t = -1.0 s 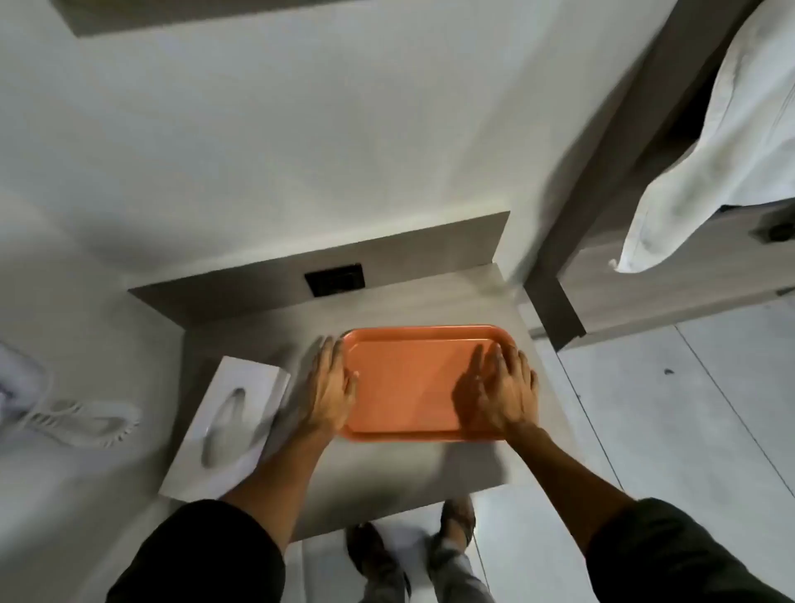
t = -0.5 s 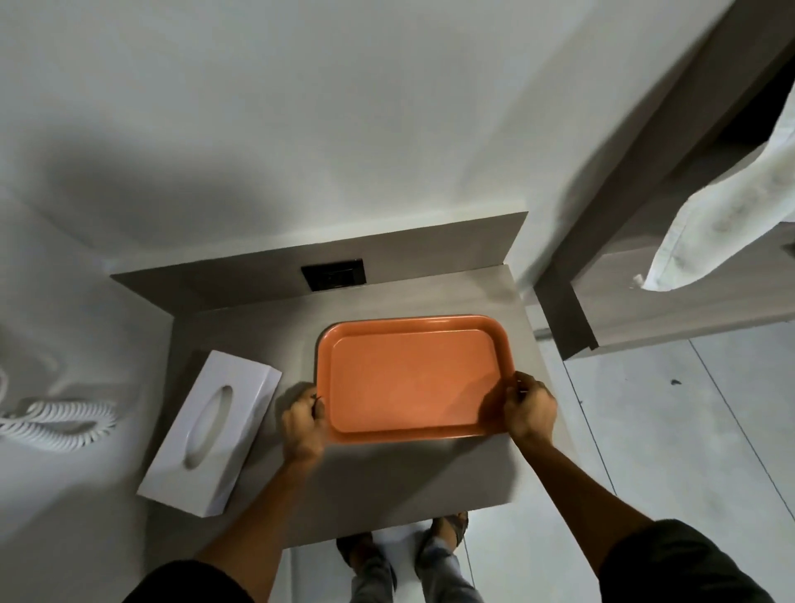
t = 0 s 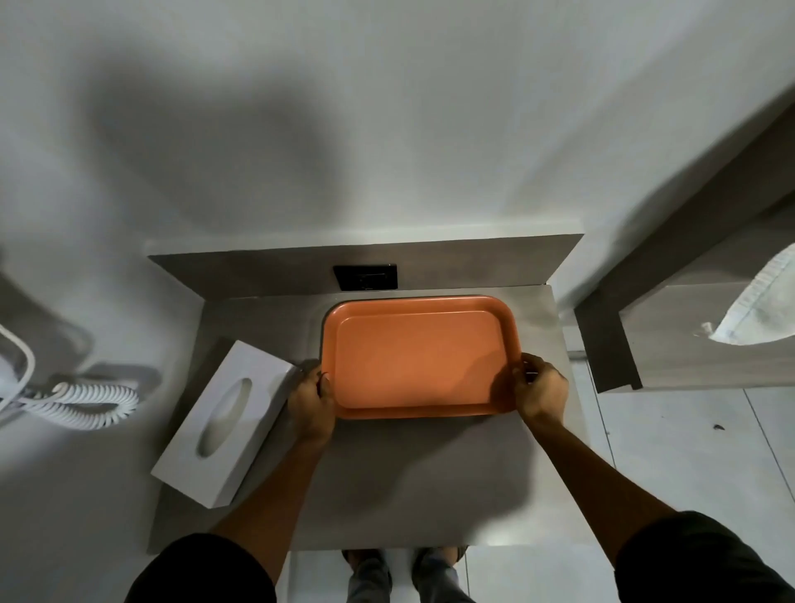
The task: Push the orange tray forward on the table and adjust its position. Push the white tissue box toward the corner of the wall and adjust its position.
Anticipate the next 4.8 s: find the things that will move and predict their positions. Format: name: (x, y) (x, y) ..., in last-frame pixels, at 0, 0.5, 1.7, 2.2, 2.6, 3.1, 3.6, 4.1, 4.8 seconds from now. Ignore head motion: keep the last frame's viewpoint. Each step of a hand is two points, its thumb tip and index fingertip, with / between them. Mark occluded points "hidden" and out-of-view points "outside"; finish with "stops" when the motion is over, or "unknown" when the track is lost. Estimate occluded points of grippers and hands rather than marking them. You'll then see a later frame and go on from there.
white tissue box: (225, 420) (225, 420) (223, 412) (225, 415) (213, 375) (219, 348) (217, 344) (218, 344) (210, 344)
left hand: (323, 379)/(326, 379) (396, 446)/(380, 399) (257, 431)/(215, 395) (250, 444)/(197, 399) (248, 390)/(180, 367) (254, 360)/(190, 341) (254, 359)/(196, 336) (250, 401)/(211, 380) (238, 399)/(196, 378)
right hand: (520, 368)/(524, 360) (453, 450)/(453, 401) (319, 455)/(314, 407) (283, 469)/(291, 416) (282, 469)/(289, 417) (284, 468)/(294, 417) (273, 443)/(273, 400) (250, 373)/(240, 338) (235, 376)/(229, 336)

